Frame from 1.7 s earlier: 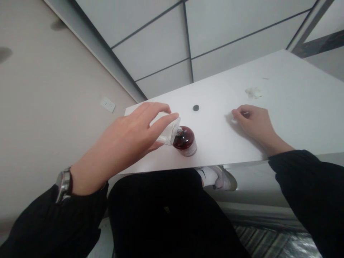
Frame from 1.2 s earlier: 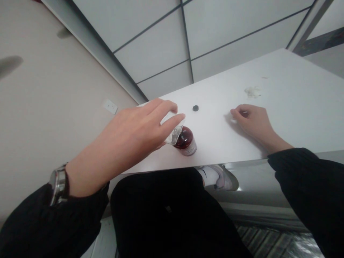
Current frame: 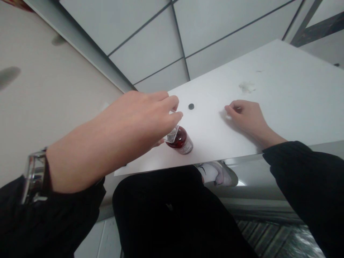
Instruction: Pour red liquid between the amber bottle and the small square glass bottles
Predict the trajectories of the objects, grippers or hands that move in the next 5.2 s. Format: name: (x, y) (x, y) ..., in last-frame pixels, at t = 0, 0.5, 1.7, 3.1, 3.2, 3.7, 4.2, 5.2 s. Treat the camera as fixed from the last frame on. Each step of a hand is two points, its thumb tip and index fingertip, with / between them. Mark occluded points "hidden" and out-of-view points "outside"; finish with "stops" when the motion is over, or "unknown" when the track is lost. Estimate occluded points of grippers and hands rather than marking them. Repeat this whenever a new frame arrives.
amber bottle: (180, 140) (180, 140) (180, 140) (180, 140) (180, 140) (180, 140) (183, 128) (178, 124)
small square glass bottle: (171, 132) (160, 127) (159, 132) (167, 131) (165, 130) (166, 130) (166, 131) (166, 138)
left hand: (163, 131)/(169, 127) (156, 135)/(164, 118) (159, 141)/(155, 124) (164, 141)/(160, 127) (164, 141)/(160, 127) (164, 141)/(160, 128) (164, 141)/(161, 128) (163, 145)/(162, 131)
right hand: (226, 109)/(231, 115) (226, 109)/(231, 116) (219, 116)/(226, 120) (225, 62)/(231, 67) (218, 44)/(226, 53) (184, 159)/(175, 128) (181, 142)/(180, 119) (192, 109)/(187, 106)

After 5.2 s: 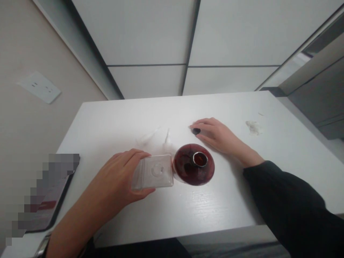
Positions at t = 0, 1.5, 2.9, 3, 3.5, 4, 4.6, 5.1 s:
black bottle cap: (196, 131) (201, 161) stops
clear spray pump with tube: (148, 139) (148, 139) (148, 139) (140, 138) (23, 203) hidden hidden hidden
left hand: (148, 185)/(151, 160) (145, 183)/(151, 160) (149, 145)/(146, 138) (144, 143)/(142, 138) (59, 187)/(82, 166) (82, 192)/(123, 168) (160, 141)/(170, 137) (163, 146)/(168, 138)
right hand: (197, 134)/(190, 128) (195, 183)/(200, 147) (264, 109)/(226, 121) (259, 107)/(227, 122) (232, 113)/(223, 131) (223, 118)/(219, 132) (224, 113)/(217, 132) (226, 111)/(219, 132)

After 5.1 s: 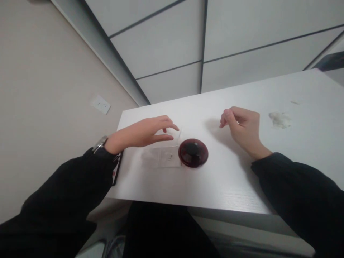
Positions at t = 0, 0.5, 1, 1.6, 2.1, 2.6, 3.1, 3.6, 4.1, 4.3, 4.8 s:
amber bottle: (193, 154) (193, 154) (193, 154) (193, 154) (193, 154) (193, 154) (193, 154) (201, 153) stops
black bottle cap: (192, 149) (192, 149) (192, 149) (192, 149) (192, 149) (192, 149) (196, 149) (198, 148) (202, 147) (201, 148) (191, 150)
clear spray pump with tube: hidden (147, 152) (137, 155) (157, 133) (163, 129) stops
left hand: (172, 139)/(178, 134) (148, 161)/(154, 146) (144, 160)/(146, 144) (160, 134)/(156, 131) (161, 174)/(160, 145) (167, 168)/(163, 145) (199, 156)/(211, 141) (207, 153)/(201, 144) (203, 152)/(215, 142) (211, 144)/(205, 142) (212, 151)/(195, 150)
right hand: (224, 109)/(223, 127) (221, 111)/(222, 129) (220, 112)/(221, 129) (218, 112)/(221, 130) (224, 112)/(220, 130) (221, 113)/(219, 130) (206, 133)/(200, 132) (213, 169)/(189, 144) stops

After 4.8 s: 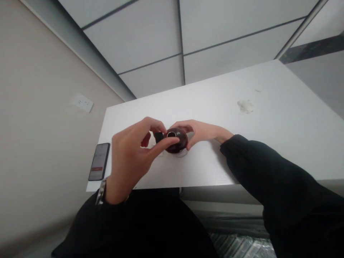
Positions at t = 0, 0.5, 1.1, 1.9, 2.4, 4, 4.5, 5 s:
black bottle cap: (159, 137) (150, 177) (175, 188) (226, 154) (231, 133) (235, 134) stops
small square glass bottle: (137, 152) (137, 152) (137, 152) (137, 152) (137, 152) (138, 157) (146, 176) (165, 177)
left hand: (174, 135)/(163, 137) (152, 179)/(150, 175) (178, 196)/(174, 179) (168, 214)/(161, 185) (213, 198)/(205, 171) (145, 161)/(133, 144) (153, 183)/(142, 164) (171, 190)/(159, 165)
right hand: (185, 154)/(167, 135) (187, 152)/(172, 131) (181, 198)/(179, 178) (220, 158)/(220, 149) (230, 139)/(225, 131) unknown

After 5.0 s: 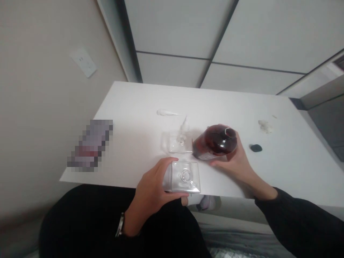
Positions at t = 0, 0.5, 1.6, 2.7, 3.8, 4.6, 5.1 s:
amber bottle: (215, 143) (226, 160) (219, 179) stops
left hand: (185, 194)/(176, 161) (186, 191)/(176, 160) (190, 193)/(178, 158) (191, 193)/(179, 156) (192, 191)/(179, 156) stops
right hand: (205, 162)/(216, 127) (209, 171)/(219, 142) (231, 190)/(209, 157) (235, 182)/(210, 154) (238, 184)/(208, 153) (240, 185)/(208, 154) (238, 182)/(211, 153)

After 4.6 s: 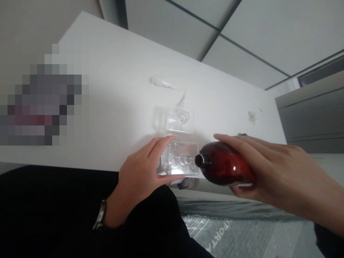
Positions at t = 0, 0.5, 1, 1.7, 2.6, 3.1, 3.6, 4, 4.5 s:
amber bottle: (227, 164) (227, 164) (227, 164) (230, 164) (235, 164) (242, 164) (246, 165) (248, 165) hidden
right hand: (238, 171)/(213, 137) (238, 169)/(217, 137) (236, 169)/(214, 137) (236, 167)/(215, 136) (239, 172)/(216, 132) (247, 172)/(224, 134) (253, 173)/(228, 134) (256, 172)/(231, 133) unknown

